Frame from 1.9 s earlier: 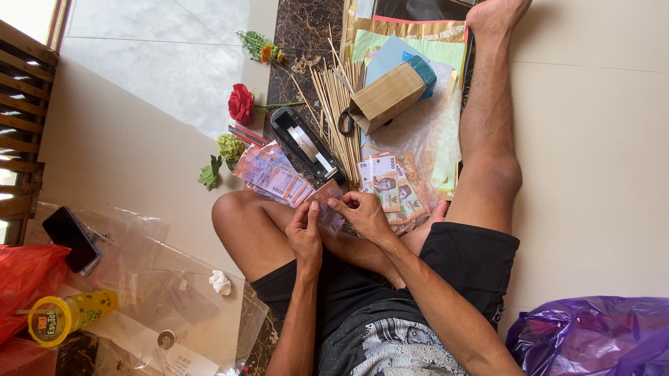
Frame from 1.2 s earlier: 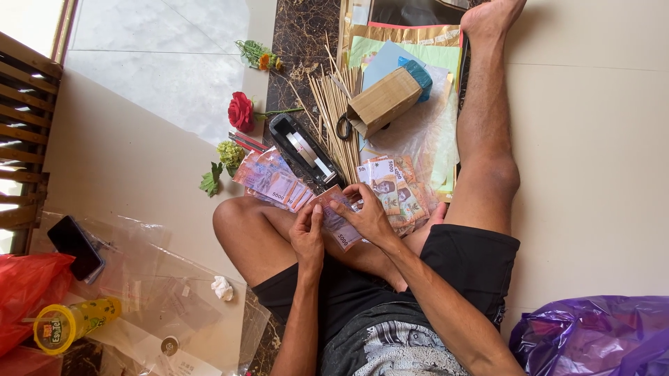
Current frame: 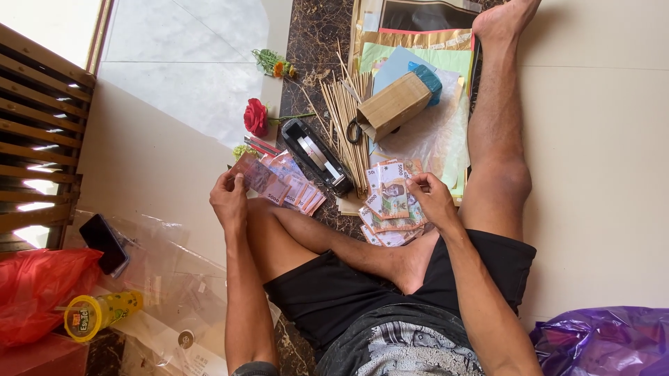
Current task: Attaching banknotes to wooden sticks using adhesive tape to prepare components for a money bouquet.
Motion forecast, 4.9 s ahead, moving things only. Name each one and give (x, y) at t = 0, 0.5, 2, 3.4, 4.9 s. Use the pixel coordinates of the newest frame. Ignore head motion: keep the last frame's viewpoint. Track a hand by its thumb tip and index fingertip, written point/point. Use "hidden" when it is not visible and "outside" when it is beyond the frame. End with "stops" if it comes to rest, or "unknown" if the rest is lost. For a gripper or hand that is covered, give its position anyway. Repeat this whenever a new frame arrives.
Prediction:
5000 rupiah banknote in clear sleeve: (261, 179) (278, 185) (300, 197) stops
5000 rupiah banknote in clear sleeve: (392, 190) (392, 190) (395, 192) (384, 193) (391, 222)
left hand: (238, 176)/(237, 169) (251, 180)/(246, 173) (279, 183)/(277, 181) (384, 223)/(378, 209) (383, 210)/(383, 199)
right hand: (406, 183)/(410, 181) (407, 182)/(412, 182) (407, 185)/(412, 185) (398, 201)/(398, 191) (399, 199)/(399, 190)

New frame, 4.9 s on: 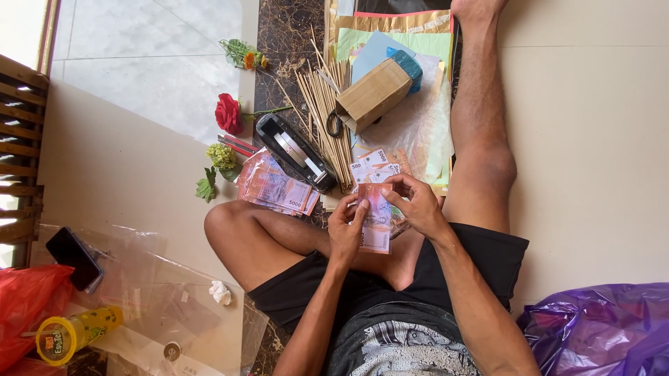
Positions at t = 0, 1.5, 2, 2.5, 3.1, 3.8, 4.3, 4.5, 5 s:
5000 rupiah banknote in clear sleeve: (374, 217) (375, 230) (374, 233) (366, 222) (368, 227) (376, 227) (374, 225) (375, 227) (374, 238)
left hand: (367, 203)/(366, 192) (360, 201)/(359, 192) (362, 204)/(367, 204) (362, 200)/(367, 196) (362, 200)/(369, 195) (359, 204)/(363, 194) (358, 205)/(363, 204) (358, 204)/(363, 203) (356, 212)/(362, 212)
right hand: (382, 191)/(382, 182) (379, 193)/(377, 186) (381, 188)/(376, 191) (378, 200)/(376, 196) (378, 205)/(378, 201) (383, 202)/(383, 198) (382, 201)/(382, 199) (381, 200)/(382, 197) (356, 172)/(356, 173)

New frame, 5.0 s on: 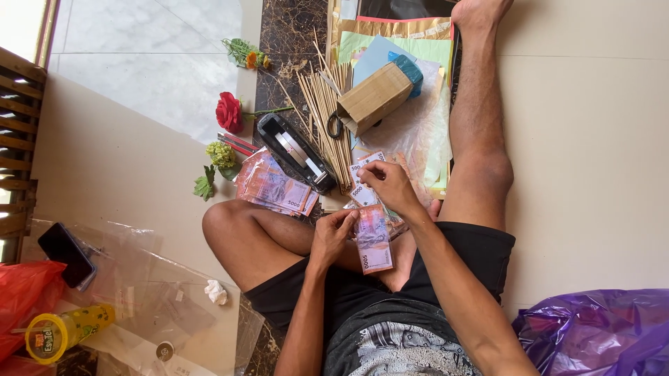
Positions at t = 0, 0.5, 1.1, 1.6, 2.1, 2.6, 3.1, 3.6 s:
left hand: (357, 213)/(362, 213) (358, 215)/(365, 217) (357, 216)/(362, 226) stops
right hand: (358, 173)/(357, 174) (318, 171)/(319, 169) (320, 172)/(321, 175) (325, 179)/(327, 182) (328, 184)/(329, 186) (325, 178)/(327, 182) (325, 184)/(325, 185) (327, 184)/(327, 185)

